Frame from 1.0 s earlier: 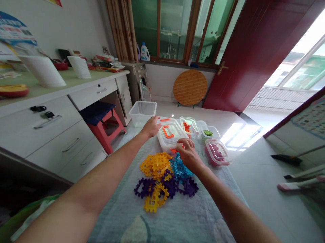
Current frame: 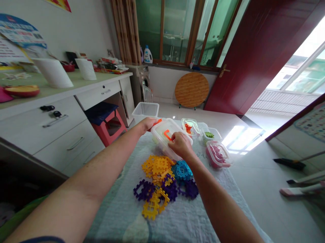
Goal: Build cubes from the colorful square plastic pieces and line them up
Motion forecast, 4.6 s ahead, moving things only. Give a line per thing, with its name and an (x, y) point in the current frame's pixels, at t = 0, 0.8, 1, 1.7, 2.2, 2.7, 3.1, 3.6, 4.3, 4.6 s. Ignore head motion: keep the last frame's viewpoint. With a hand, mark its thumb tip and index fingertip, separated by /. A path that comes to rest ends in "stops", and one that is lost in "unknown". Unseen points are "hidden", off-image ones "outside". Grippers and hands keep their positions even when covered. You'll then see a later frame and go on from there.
clear box with orange latches: (169, 145) (170, 141) (169, 140) (170, 146) (169, 148) (164, 145) (160, 142) (165, 146) stops
clear lid with orange handle: (172, 135) (198, 136) (205, 143) (203, 149) (202, 148) (201, 148) (203, 142) (169, 142) (166, 142) (165, 142)
bunch of lime and purple square pieces: hidden (166, 143) (163, 138) (165, 141) (177, 165) (177, 170) stops
left hand: (163, 120)/(161, 125) (161, 129)/(161, 128) (158, 129)/(156, 127) (157, 142)/(154, 139) (163, 167)/(162, 164) unknown
right hand: (172, 142)/(172, 142) (202, 139)/(202, 137) (205, 146)/(206, 144) (203, 149)/(203, 147) (203, 149)/(203, 145) (202, 149)/(202, 147) (207, 145)/(205, 142) (173, 141)/(167, 140) (184, 139)/(185, 131) (181, 142)/(184, 132)

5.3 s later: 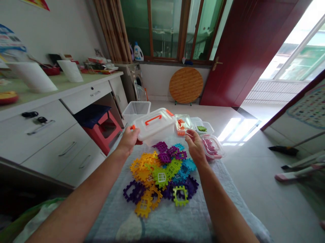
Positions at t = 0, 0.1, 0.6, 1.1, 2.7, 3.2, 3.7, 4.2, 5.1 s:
clear box with orange latches: (155, 132) (158, 127) (160, 120) (161, 119) (158, 121) stops
clear lid with orange handle: (153, 122) (157, 118) (160, 113) (161, 112) (158, 111) stops
clear clamshell container: (183, 125) (183, 125) (183, 125) (183, 125) hidden (183, 129) (163, 147) (165, 146) (159, 147)
bunch of orange square pieces: (181, 126) (181, 126) (181, 126) (181, 126) hidden (178, 129) (162, 149) (162, 151) (172, 173)
left hand: (142, 130)/(139, 127) (148, 127)/(144, 126) (160, 118)/(151, 121) (164, 116)/(155, 119) (160, 151)/(160, 145) (165, 141)/(163, 135) (145, 137)/(148, 135) (148, 155)/(146, 141) (137, 142)/(136, 137)
right hand: (185, 136)/(186, 131) (189, 140)/(189, 136) (186, 148)/(183, 143) (187, 148)/(184, 144) unknown

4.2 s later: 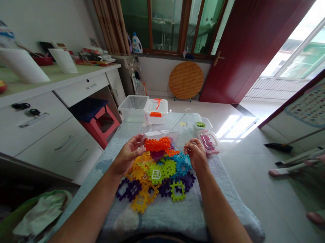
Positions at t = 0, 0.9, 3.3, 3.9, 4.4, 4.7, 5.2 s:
clear clamshell container: (162, 140) (156, 141) hidden (175, 114) stops
bunch of orange square pieces: (159, 145) (167, 169) stops
small clear box with pink latches: (209, 144) (209, 144) (209, 144) (209, 144) (210, 144) (209, 141) (185, 135)
small clear lid with handle: (210, 140) (210, 140) (210, 140) (210, 140) (210, 141) (210, 138) (186, 133)
bunch of red square pieces: (208, 142) (208, 142) (208, 142) (208, 142) (209, 142) (208, 141) (183, 136)
left hand: (145, 149)/(143, 136) (134, 136)/(133, 131) unknown
right hand: (189, 146)/(192, 142) (184, 144)/(185, 138) (185, 148)/(182, 150) (185, 149)/(182, 149) (185, 149)/(181, 148) (184, 150)/(180, 150) (196, 140)/(193, 139)

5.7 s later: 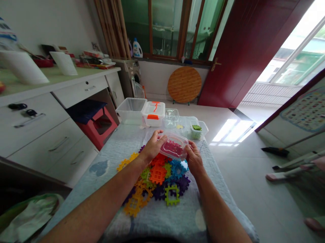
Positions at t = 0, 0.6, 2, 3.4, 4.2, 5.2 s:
small clear box with pink latches: (172, 148) (172, 149) (170, 150) (161, 153) (146, 152) (159, 150)
bunch of red square pieces: (172, 148) (171, 149) (169, 149) (161, 151) (150, 156) (161, 156)
right hand: (187, 145)/(185, 142) (186, 146)/(183, 142) (186, 143)/(182, 141) (176, 157)/(171, 143) (172, 157)/(173, 144) (176, 161)/(175, 140)

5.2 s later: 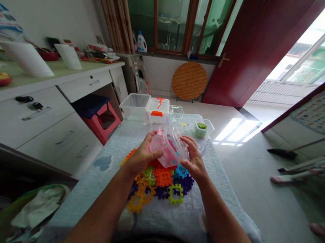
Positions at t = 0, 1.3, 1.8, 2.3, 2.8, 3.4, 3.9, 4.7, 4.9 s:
small clear box with pink latches: (164, 148) (172, 134) (164, 127) (177, 132) (199, 118) (202, 118) (190, 122) (199, 111) (197, 117)
small clear lid with handle: (177, 142) (173, 130) (164, 123) (178, 127) (201, 115) (203, 116) (191, 119) (201, 109) (197, 114)
small clear square container: (203, 129) (203, 129) (194, 138) (188, 143) stops
bunch of lime green square pieces: (202, 126) (202, 125) (194, 133) (189, 138) (189, 138) (189, 138) (189, 138) (189, 138) (192, 138)
left hand: (164, 151)/(161, 132) (164, 127)/(163, 126) (153, 122)/(155, 122) (163, 123)/(166, 123) (183, 127)/(180, 124) (193, 111)/(190, 110) (184, 115)/(184, 110) (190, 131)/(189, 127) (189, 149)/(190, 147)
right hand: (181, 160)/(180, 139) (200, 135)/(202, 127) (197, 141)/(194, 138) (194, 132)/(190, 133) (210, 120)/(206, 123) (211, 120)/(207, 121) (198, 121)/(199, 124) (207, 116)/(209, 116) (202, 119)/(205, 120)

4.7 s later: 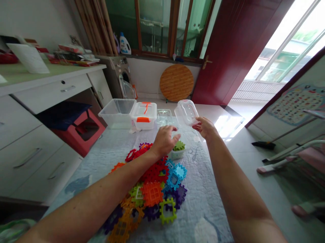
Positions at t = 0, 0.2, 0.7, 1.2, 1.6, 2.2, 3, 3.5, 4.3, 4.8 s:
small clear box with pink latches: (186, 114) (185, 120) (180, 121) (179, 119) stops
small clear lid with handle: (188, 111) (186, 117) (180, 118) (179, 115) stops
small clear square container: (177, 150) (178, 147) (177, 148) (177, 148) (175, 143) (163, 148) (146, 159) (180, 141) (182, 141) (184, 139)
bunch of lime green square pieces: (179, 146) (181, 144) (177, 148) (177, 148) (174, 141) (158, 151) (145, 160) (147, 167) stops
left hand: (179, 137)/(177, 132) (179, 156)/(180, 153) (172, 156)/(175, 159) (173, 156)/(175, 159) (168, 153)/(171, 154) (152, 190)/(146, 161) (140, 185)/(134, 164) (139, 184)/(133, 162) (141, 172)/(148, 159) (137, 178)/(147, 170)
right hand: (195, 118)/(197, 119) (191, 122)/(194, 122) (184, 120)/(188, 122) (182, 120)/(187, 122) (189, 132)/(185, 133) (164, 160)/(177, 135) (154, 175)/(160, 148) (180, 150)/(191, 137) (179, 149)/(191, 137) (189, 146)/(189, 142)

